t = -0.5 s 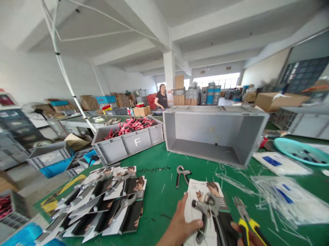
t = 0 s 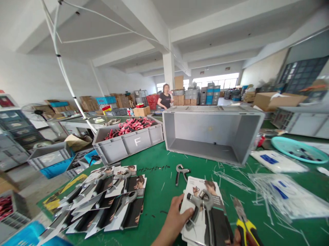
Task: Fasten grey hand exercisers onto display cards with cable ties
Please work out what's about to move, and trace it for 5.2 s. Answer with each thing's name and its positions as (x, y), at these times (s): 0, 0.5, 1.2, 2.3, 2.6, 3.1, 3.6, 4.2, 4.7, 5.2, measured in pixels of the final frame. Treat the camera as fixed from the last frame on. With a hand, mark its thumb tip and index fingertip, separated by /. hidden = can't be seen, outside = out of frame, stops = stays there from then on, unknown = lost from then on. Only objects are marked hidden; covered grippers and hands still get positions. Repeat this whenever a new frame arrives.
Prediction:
yellow-handled cutting pliers: hidden (238, 219) (216, 212) (195, 215) (195, 215) (193, 219) (266, 227) (260, 230) stops
display card with grey hand exerciser attached: (203, 212) (198, 211) (200, 211) (168, 177) (170, 179) (176, 182) (111, 182) stops
printed display card: hidden hidden hidden (211, 215) (211, 215) (211, 215) (211, 215) (211, 214) (203, 208) (199, 215)
white cable tie: hidden hidden hidden hidden hidden hidden hidden (232, 178) (234, 177) (215, 188)
left hand: (193, 207)/(189, 194) (185, 201)/(185, 200) (186, 201)/(184, 202) (163, 184)/(161, 182) (163, 185)/(162, 183) (168, 186)/(168, 184) (99, 178)/(82, 172) (200, 213)/(193, 199) (192, 203)/(189, 194) (183, 202)/(181, 190)

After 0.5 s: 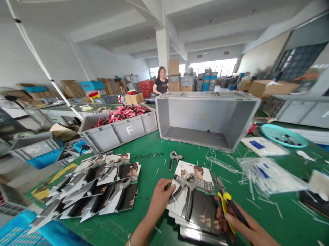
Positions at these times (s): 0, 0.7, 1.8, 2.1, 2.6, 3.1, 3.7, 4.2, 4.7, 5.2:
yellow-handled cutting pliers: (225, 198) (206, 193) (186, 197) (186, 197) (184, 201) (248, 202) (242, 204) stops
display card with grey hand exerciser attached: (189, 193) (191, 192) (161, 164) (163, 165) (169, 168) (102, 171) stops
printed display card: hidden hidden (201, 197) (201, 197) (201, 197) (201, 197) (201, 196) (193, 191) (190, 197) (188, 199)
white cable tie: hidden hidden hidden hidden hidden hidden (222, 162) (224, 162) (206, 172) (180, 187)
left hand: (177, 185)/(177, 184) (178, 185)/(176, 186) (154, 171)/(153, 169) (155, 172)/(154, 170) (160, 172)/(160, 170) (84, 168)/(61, 163) (191, 195)/(185, 183) (184, 187)/(181, 178) (174, 186)/(173, 175) (177, 189)/(178, 193)
right hand: (227, 213)/(218, 198) (220, 201)/(202, 180) (188, 209)/(187, 184) (186, 210)/(186, 184) (184, 212)/(180, 201) (243, 211)/(248, 201) (222, 165)/(224, 164) (226, 161)/(227, 166) (207, 172)/(209, 177) (189, 177)/(185, 177)

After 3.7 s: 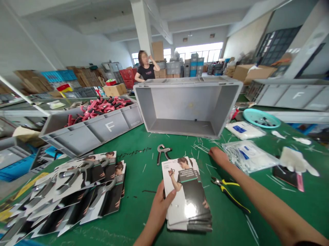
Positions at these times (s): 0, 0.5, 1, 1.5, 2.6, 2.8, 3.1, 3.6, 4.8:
printed display card: (184, 190) (177, 186) (173, 193) (171, 197) (166, 195) (166, 195) (167, 195) hidden (159, 201)
white cable tie: (207, 150) (209, 150) (190, 164) (162, 185) (164, 186) (164, 184) (163, 185) (161, 188) (157, 195)
left hand: (175, 189)/(171, 177) (167, 183)/(166, 173) (158, 184)/(157, 172) (159, 187)/(161, 191) (158, 189)/(162, 187) (158, 199)/(159, 194) (160, 215)/(161, 214) unknown
right hand: (208, 153)/(210, 152) (210, 150)/(211, 154) (191, 165)/(193, 168) (170, 174)/(167, 174) (164, 185)/(164, 187) (165, 182)/(165, 184) (165, 184)/(165, 185) (165, 187)/(163, 188) (164, 198)/(160, 196)

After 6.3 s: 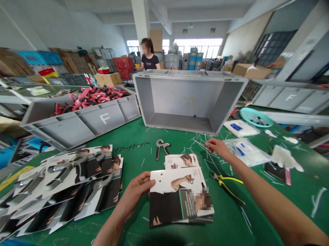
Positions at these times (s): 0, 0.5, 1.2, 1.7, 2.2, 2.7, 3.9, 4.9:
printed display card: (180, 195) (181, 201) (177, 191) (177, 191) (176, 197) (178, 202) (173, 178) (181, 182)
grey hand exerciser: (161, 146) (161, 146) (161, 146) (161, 146) (161, 146) (161, 146) (161, 146) (173, 148)
white cable tie: (204, 143) (180, 166) (173, 159) (163, 167) (158, 173) (159, 184) hidden hidden
left hand: (155, 180)/(157, 175) (159, 184)/(160, 176) (152, 169)/(158, 168) (147, 204)/(155, 203) (156, 186)/(160, 184) (156, 189)/(159, 187) (153, 184)/(150, 180) (156, 170)/(148, 151)
right hand: (205, 143)/(206, 145) (178, 168)/(177, 166) (166, 166)/(166, 166) (163, 169)/(164, 171) (160, 174)/(157, 175) (159, 187)/(159, 181) (175, 143)/(172, 140) (189, 148)/(187, 146)

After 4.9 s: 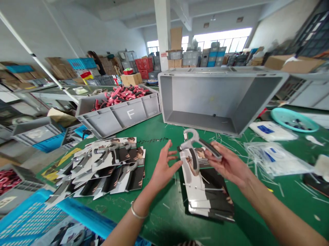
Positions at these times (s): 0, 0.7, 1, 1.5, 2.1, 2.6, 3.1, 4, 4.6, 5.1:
printed display card: (202, 178) (202, 178) (202, 178) (202, 178) (202, 178) (202, 178) (200, 176) (197, 171) (198, 173) (201, 179)
grey hand exerciser: (194, 144) (202, 173) (201, 175) (200, 169) (200, 170) (200, 171) (197, 171) (195, 171) (199, 173) (202, 176)
left hand: (180, 162)/(172, 144) (194, 165)/(199, 165) (200, 162)/(199, 162) (199, 168)/(201, 166) (200, 167)/(202, 167) (199, 165)/(200, 167) (208, 195)/(209, 195) (187, 188)/(191, 186) (196, 191)/(199, 189) (195, 190)/(198, 190)
right hand: (214, 144)/(211, 143) (209, 183)/(206, 183) (207, 175)/(205, 177) (204, 172)/(204, 176) (203, 174)/(203, 178) (202, 171)/(200, 172) (202, 168)/(201, 169) unknown

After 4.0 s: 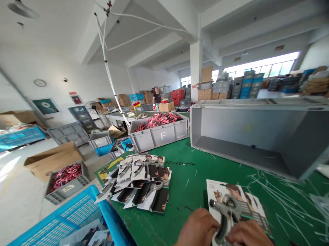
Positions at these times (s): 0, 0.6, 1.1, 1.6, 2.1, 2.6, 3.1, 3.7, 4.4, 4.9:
yellow-handled cutting pliers: outside outside outside outside outside outside outside (269, 245) (252, 230) (240, 226)
printed display card: (230, 214) (232, 217) (236, 227) (237, 226) (238, 227) (232, 223) (218, 216) (225, 218) (226, 221) (204, 174)
grey hand exerciser: (228, 212) (233, 217) (236, 220) (237, 217) (236, 217) (231, 211) (221, 210) (227, 213) (226, 215) (204, 172)
left hand: (216, 232)/(222, 232) (229, 242)/(233, 240) (227, 237)/(232, 239) (232, 241)/(238, 244) (230, 239)/(228, 230) (225, 237)/(224, 220) (206, 211)/(205, 205) (220, 226)/(213, 211) (218, 220)/(213, 218) (204, 187)/(202, 183)

